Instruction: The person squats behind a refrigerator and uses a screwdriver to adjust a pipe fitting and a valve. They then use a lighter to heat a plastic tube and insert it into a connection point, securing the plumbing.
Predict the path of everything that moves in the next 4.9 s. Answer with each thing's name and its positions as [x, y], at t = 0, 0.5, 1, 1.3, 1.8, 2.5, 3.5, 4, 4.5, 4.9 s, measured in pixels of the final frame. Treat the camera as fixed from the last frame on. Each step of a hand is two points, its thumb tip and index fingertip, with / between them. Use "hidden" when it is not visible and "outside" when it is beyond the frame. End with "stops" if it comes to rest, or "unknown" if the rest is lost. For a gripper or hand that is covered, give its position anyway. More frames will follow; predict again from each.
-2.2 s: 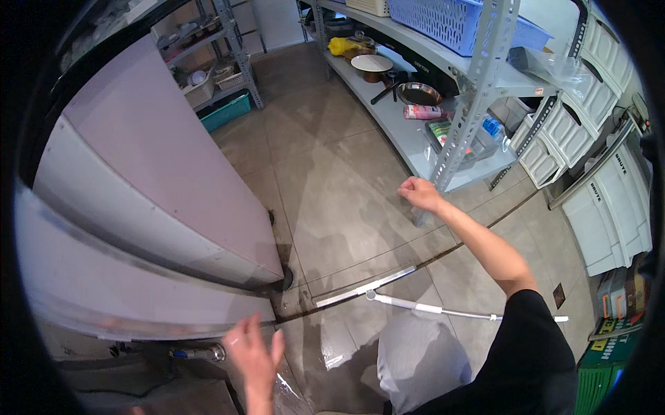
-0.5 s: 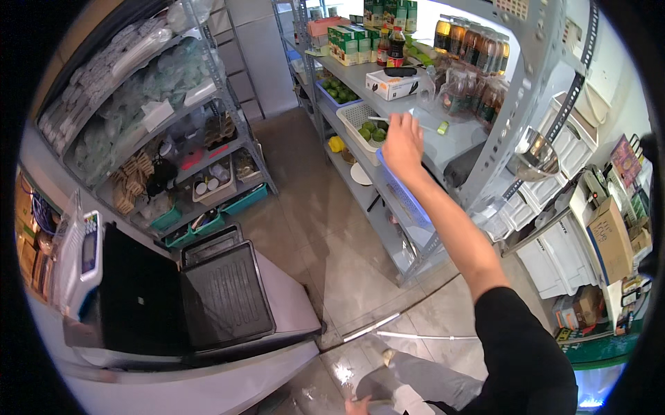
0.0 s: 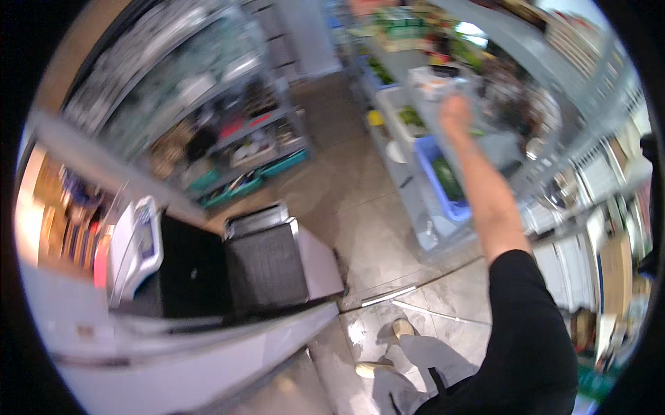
green lighter: [476, 133] [440, 204] [388, 283] [402, 317] [328, 342] [340, 341] [338, 344] stops
translucent plastic stick: [406, 175] [390, 226] [373, 272] [381, 325] [323, 349] [336, 348] stops
grey drain pipe with blue hose: hidden [224, 375] [224, 375] [229, 358] [225, 353] [229, 344] [232, 338] stops
left hand: [338, 403]/[338, 401] [289, 411]/[290, 408] [240, 356]/[240, 354] [243, 349]/[241, 357] [232, 352]/[231, 357] [215, 347]/[211, 353] [217, 338]/[210, 342] stops
right hand: [449, 108]/[450, 108] [456, 122]/[458, 122] [396, 284]/[400, 272] [406, 315]/[411, 309] [336, 343]/[333, 339] [348, 340]/[345, 336] [343, 344]/[341, 339] [343, 343]/[341, 339] unknown

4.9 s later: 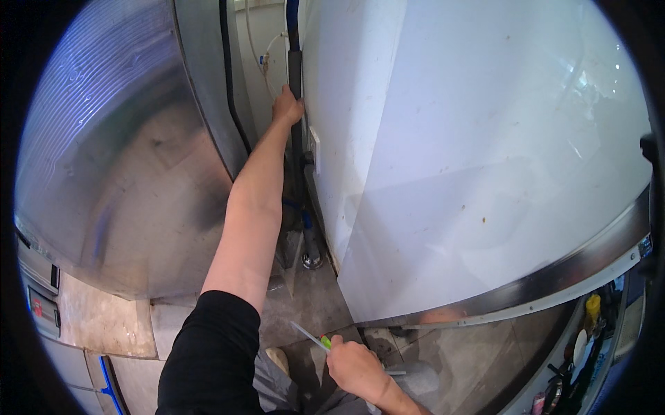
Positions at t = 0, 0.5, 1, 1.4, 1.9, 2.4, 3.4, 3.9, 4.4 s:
green lighter: [326, 342] [327, 344] [329, 345] [333, 347] [336, 345] [336, 344] [354, 356] [358, 365] [357, 366]
translucent plastic stick: [313, 338] [315, 340] [316, 342] [321, 343] [324, 340] [324, 339] [340, 353] [344, 362] [344, 362]
grey drain pipe with blue hose: [297, 135] [297, 133] [296, 128] [295, 113] [292, 120] [295, 151] [280, 129] stops
left hand: [301, 100]/[287, 91] [298, 94]/[279, 78] [301, 81]/[284, 47] [297, 41]/[290, 40] [296, 6]/[279, 0] outside [322, 235]/[316, 238] [325, 263]/[306, 244] [324, 258]/[311, 244]
right hand: [335, 356]/[340, 349] [335, 357]/[342, 351] [334, 358]/[343, 353] [342, 361]/[348, 355] [342, 357]/[351, 353] [338, 354]/[348, 352] [357, 367]/[367, 363] [367, 372]/[372, 369] [362, 372]/[371, 369]

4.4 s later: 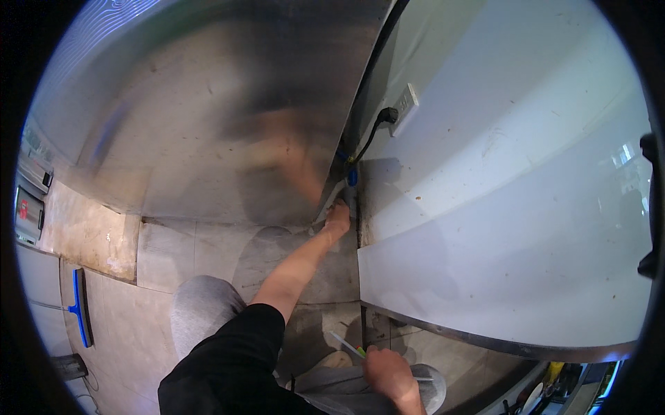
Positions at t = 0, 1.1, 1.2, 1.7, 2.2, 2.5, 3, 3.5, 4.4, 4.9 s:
green lighter: [362, 353] [357, 348] [358, 348] [352, 340] [352, 335] [351, 333] [351, 329] [350, 327] [353, 319] [359, 300]
translucent plastic stick: [349, 345] [344, 342] [346, 341] [338, 333] [325, 322] [331, 320] [339, 315] [337, 314] [342, 306] [347, 287]
grey drain pipe with blue hose: [365, 71] [365, 71] [365, 71] [365, 71] [354, 59] [372, 37] [390, 54] [389, 61] [389, 62] [384, 67]
left hand: [348, 221]/[338, 201] [348, 220]/[336, 205] [348, 220]/[336, 207] [357, 214]/[344, 206] outside outside outside outside outside outside
right hand: [365, 361]/[374, 360] [367, 359]/[368, 358] [368, 358]/[369, 356] [360, 353]/[357, 353] [344, 342]/[341, 339] [351, 341]/[347, 336] [360, 336]/[360, 335] [356, 334]/[359, 336] [354, 326]/[363, 324] [358, 311]/[364, 309]

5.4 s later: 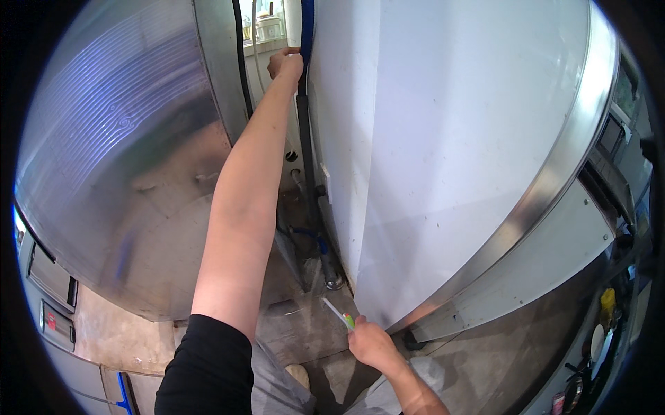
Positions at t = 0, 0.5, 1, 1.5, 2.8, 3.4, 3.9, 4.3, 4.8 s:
green lighter: [349, 323] [347, 311] [347, 309] [348, 307] [347, 325] [348, 324] [353, 322] [355, 323] [335, 313]
translucent plastic stick: [338, 313] [337, 297] [350, 296] [353, 299] [336, 313] [337, 314] [342, 311] [344, 313] [323, 302]
grey drain pipe with blue hose: [306, 156] [306, 155] [308, 155] [309, 150] [311, 175] [311, 176] [309, 175] [306, 190] [294, 157]
left hand: [296, 60]/[300, 51] [300, 60]/[300, 50] [303, 60]/[304, 47] [304, 57]/[303, 50] [309, 54]/[305, 48] [308, 54]/[305, 49] [306, 55]/[297, 54] [297, 61]/[275, 59] [293, 196]/[294, 212]
right hand: [350, 331]/[360, 327] [343, 320]/[346, 313] [347, 314]/[345, 318] [346, 315]/[345, 312] [347, 330]/[356, 327] [347, 331]/[356, 327] [352, 329]/[362, 327] [354, 330]/[364, 329] [332, 328]/[340, 327]

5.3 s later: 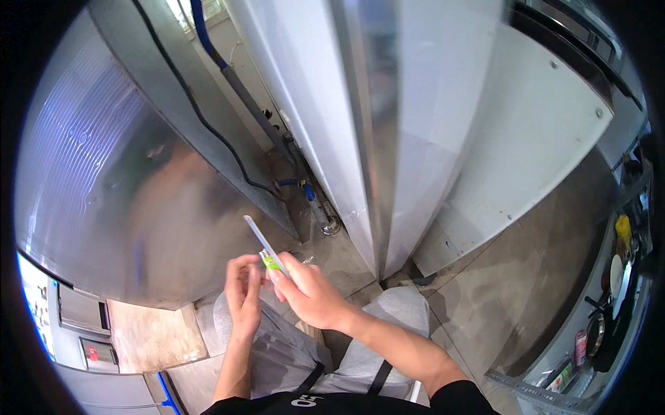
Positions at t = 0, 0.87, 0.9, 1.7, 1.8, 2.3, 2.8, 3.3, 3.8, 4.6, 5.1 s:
green lighter: [271, 264] [296, 276] [296, 276] [323, 254] [322, 257] [313, 265] [326, 248] [327, 247] [336, 269] [340, 270] [341, 271]
translucent plastic stick: [265, 244] hidden hidden [261, 234] [272, 239] [297, 242] [297, 252] [300, 261] [310, 273] stops
left hand: [246, 268]/[256, 266] [292, 266]/[312, 276] [292, 267]/[314, 278] [261, 254]/[260, 240] [267, 258]/[268, 248] [284, 261]/[292, 269] [281, 273]/[288, 277] [279, 278]/[285, 278] [284, 284]/[290, 286] stops
right hand: [272, 274]/[273, 273] [315, 274]/[315, 262] [313, 277]/[313, 263] [313, 256]/[311, 253] [314, 258]/[314, 254] [303, 268]/[309, 259] [331, 243]/[315, 254] [331, 240]/[319, 268] [338, 250]/[343, 279] [343, 253]/[346, 279] [343, 253]/[348, 282]

